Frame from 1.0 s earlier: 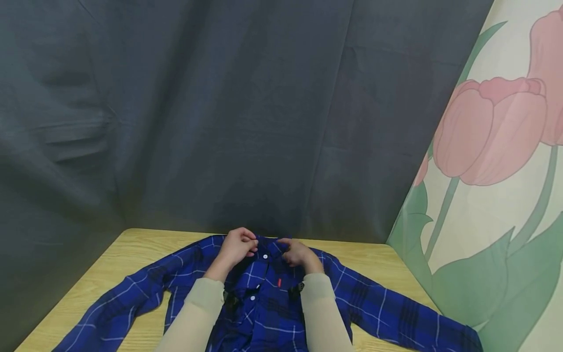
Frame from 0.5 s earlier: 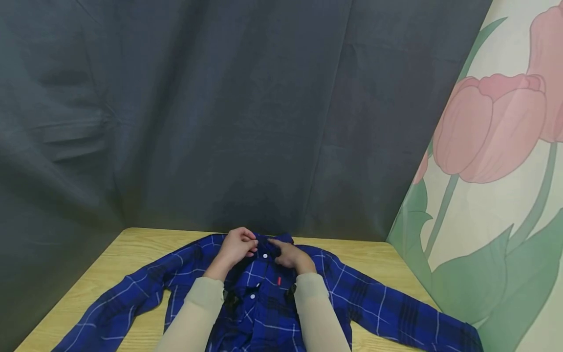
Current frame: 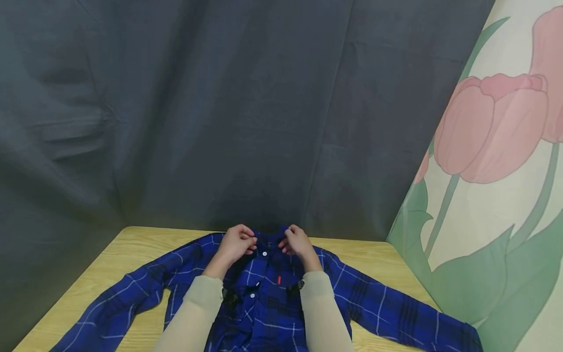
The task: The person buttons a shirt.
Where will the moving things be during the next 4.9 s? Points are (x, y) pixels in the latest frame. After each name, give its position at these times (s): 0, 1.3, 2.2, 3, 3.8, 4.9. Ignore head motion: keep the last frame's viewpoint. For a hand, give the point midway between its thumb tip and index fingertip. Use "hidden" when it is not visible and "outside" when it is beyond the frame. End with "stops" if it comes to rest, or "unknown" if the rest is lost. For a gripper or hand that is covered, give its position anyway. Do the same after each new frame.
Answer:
right hand: (291, 235) (297, 257) (280, 239) (276, 233) (267, 232) (271, 233)

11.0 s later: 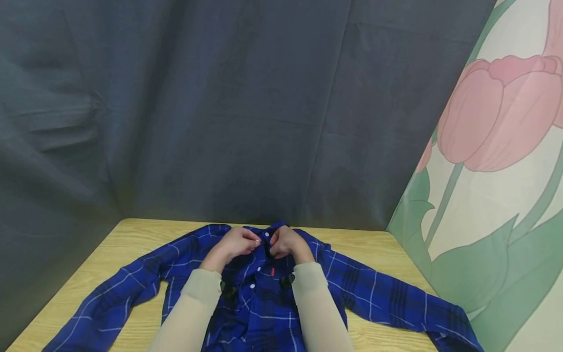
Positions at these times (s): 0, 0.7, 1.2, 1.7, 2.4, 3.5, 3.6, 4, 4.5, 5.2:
right hand: (279, 250) (282, 244) (282, 242) (275, 242) (273, 241) (274, 236) (274, 235) (274, 238) (276, 236) (277, 234)

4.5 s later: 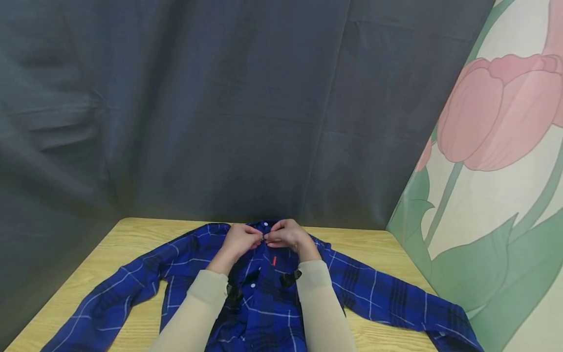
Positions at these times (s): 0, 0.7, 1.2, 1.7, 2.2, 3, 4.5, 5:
left hand: (268, 236) (271, 237) (269, 238) (268, 238) (267, 235) (272, 251) (269, 277) (266, 277)
right hand: (275, 235) (277, 233) (277, 234) (276, 236) (278, 233) (276, 246) (278, 265) (277, 266)

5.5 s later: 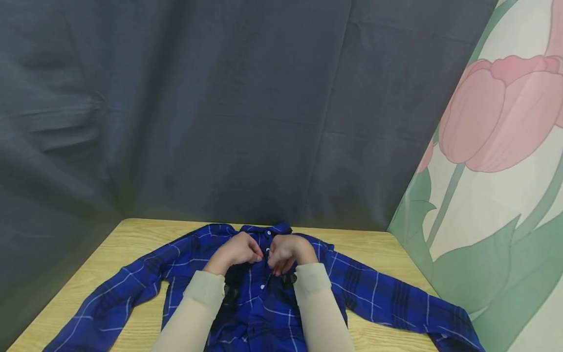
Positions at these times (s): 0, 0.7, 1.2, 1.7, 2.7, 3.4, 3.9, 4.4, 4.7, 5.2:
right hand: (278, 266) (273, 261) (274, 257) (272, 253) (273, 249) stops

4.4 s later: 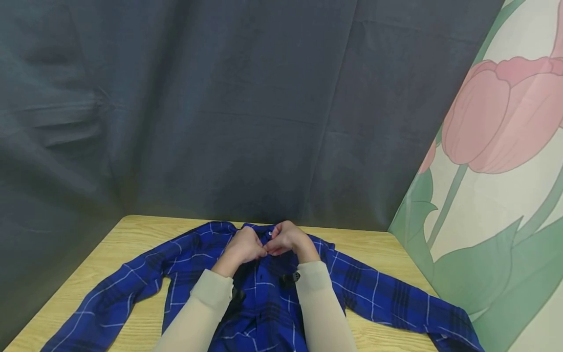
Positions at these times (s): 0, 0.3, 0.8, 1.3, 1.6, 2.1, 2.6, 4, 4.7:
left hand: (270, 256) (269, 255) (269, 253) (271, 252) (271, 249) (271, 247) (269, 261) (268, 272) (268, 295)
right hand: (275, 245) (276, 244) (277, 244) (277, 245) (276, 244) (273, 245) (274, 247) (273, 279) (279, 286)

